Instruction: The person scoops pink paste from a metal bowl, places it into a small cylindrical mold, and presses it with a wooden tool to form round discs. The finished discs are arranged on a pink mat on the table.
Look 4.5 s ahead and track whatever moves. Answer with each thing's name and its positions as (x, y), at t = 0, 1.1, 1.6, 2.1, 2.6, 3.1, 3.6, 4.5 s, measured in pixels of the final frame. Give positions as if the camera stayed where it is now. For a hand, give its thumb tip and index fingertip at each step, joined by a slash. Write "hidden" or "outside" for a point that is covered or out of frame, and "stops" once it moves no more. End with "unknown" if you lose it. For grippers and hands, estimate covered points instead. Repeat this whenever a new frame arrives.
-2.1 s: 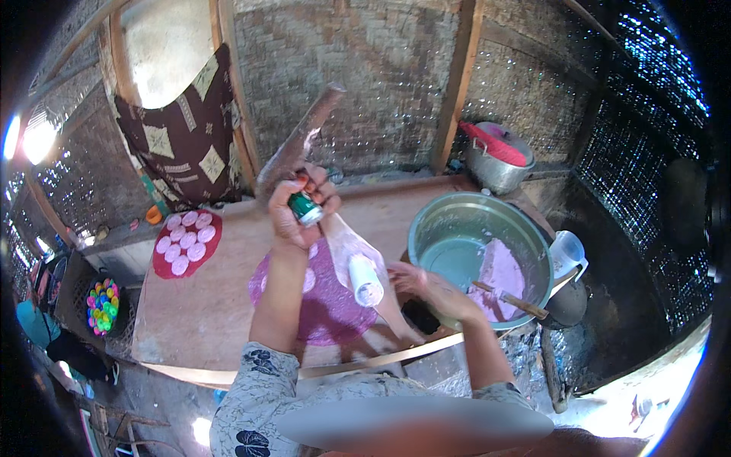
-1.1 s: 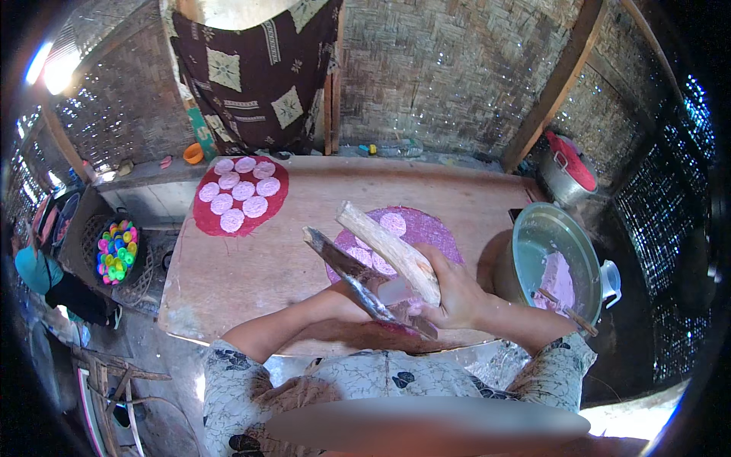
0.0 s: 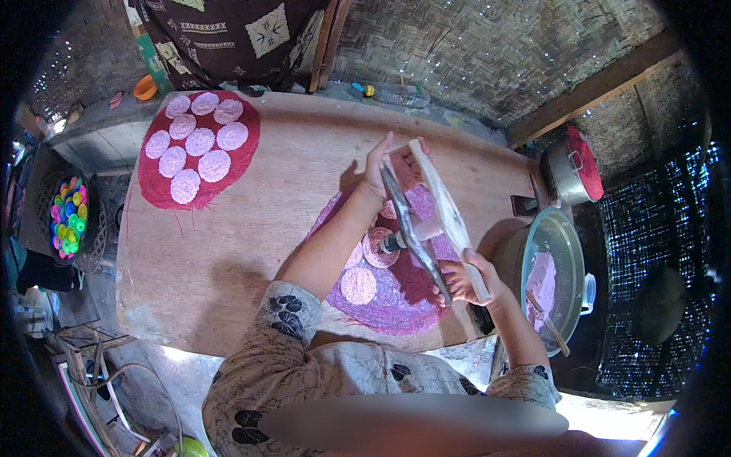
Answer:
wooden two-handled dough press: (423, 231) (429, 234) (456, 232) (476, 248) (466, 238) (472, 185) (481, 188) (481, 188)
black smartphone: (525, 206) (525, 206) (525, 206) (525, 206) (525, 206) (525, 206) (521, 201) (481, 314)
left hand: (387, 132)/(419, 138) (381, 194)/(381, 207) (379, 235)/(385, 222) (377, 234)/(386, 225) (427, 175)/(445, 166) (514, 199)/(526, 180) (511, 207)/(513, 188) (449, 346)/(464, 312)
right hand: (469, 248)/(433, 270) (457, 264)/(433, 269) (468, 268)/(441, 268) (476, 289)/(454, 279) (446, 285)/(470, 261) (448, 222)/(475, 215) (459, 238)/(472, 227) (487, 315)/(474, 294)

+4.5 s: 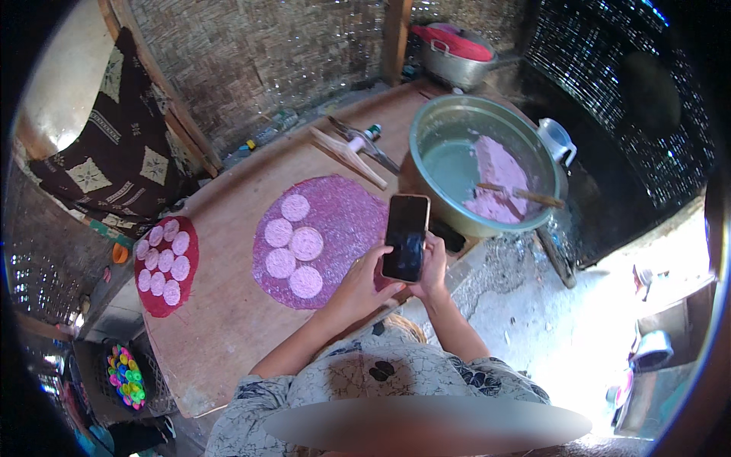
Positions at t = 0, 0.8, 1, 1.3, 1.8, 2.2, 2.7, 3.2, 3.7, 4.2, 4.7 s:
black smartphone: (405, 238) (543, 276) (546, 255) (555, 237) (552, 209) (532, 195) (528, 187) (527, 186) (532, 182) (529, 183) (533, 188)
left hand: (399, 285)/(387, 246) (356, 308)/(352, 291) (371, 299)/(369, 287) (424, 273)/(419, 262) (442, 289)/(436, 284) (440, 312)/(436, 309) (442, 327)/(438, 326) (444, 330)/(439, 330) (445, 328)/(441, 327) (445, 330)/(441, 330) (444, 334)/(440, 334)
right hand: (426, 235)/(401, 226) (557, 276)/(541, 261) (559, 253)/(540, 242) (561, 252)/(543, 229) (560, 203)/(539, 203) (543, 188)/(524, 190) (538, 179)/(520, 185) (535, 175)/(516, 183) (536, 169)/(518, 181) (537, 170)/(521, 176) (539, 173)/(528, 177)

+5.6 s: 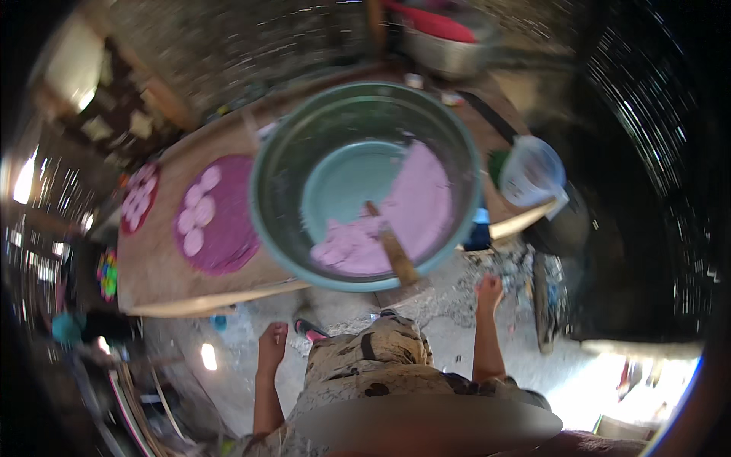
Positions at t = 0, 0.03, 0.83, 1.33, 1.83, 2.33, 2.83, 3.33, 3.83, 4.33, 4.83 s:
wooden two-handled dough press: (266, 130) (266, 130) (266, 130) (266, 130) (266, 130) (266, 130) (266, 130) (277, 124) (120, 228) (165, 218) (176, 220)
small ring mold: (204, 211) (204, 211) (204, 211) (204, 211) (200, 207) (191, 244) stops
round purple mesh mat: (220, 214) (220, 214) (211, 216) (203, 223) stops
left hand: (285, 329)/(284, 327) (279, 326)/(278, 323) (237, 293)/(226, 262) (186, 267)/(181, 251) (172, 255)/(162, 244) (172, 254)/(163, 244) (169, 254)/(161, 245) (165, 251)/(157, 242) (83, 193)/(104, 158) (137, 176)/(148, 163) (155, 194)/(161, 184)
right hand: (486, 272)/(484, 277) (478, 278)/(477, 282) (223, 271)/(227, 269) (210, 227)/(220, 206) (202, 223)/(205, 191) (195, 262)/(195, 230) (194, 257)/(194, 222) (274, 152)/(309, 128) (161, 228)/(172, 239) (187, 190)/(200, 236) (186, 209)/(211, 230)

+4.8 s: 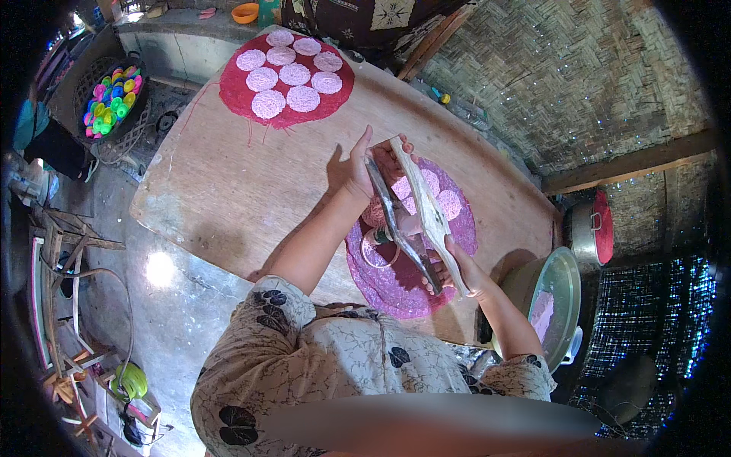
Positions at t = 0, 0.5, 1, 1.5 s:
wooden two-handled dough press: (411, 224) (421, 240) (408, 230) (412, 232)
left hand: (363, 127)/(401, 141) (382, 146)/(413, 159) (369, 134)/(402, 149) (374, 132)/(395, 151)
right hand: (450, 237)/(422, 256) (459, 252)/(439, 281) (442, 249)/(424, 275) (461, 242)/(418, 254)

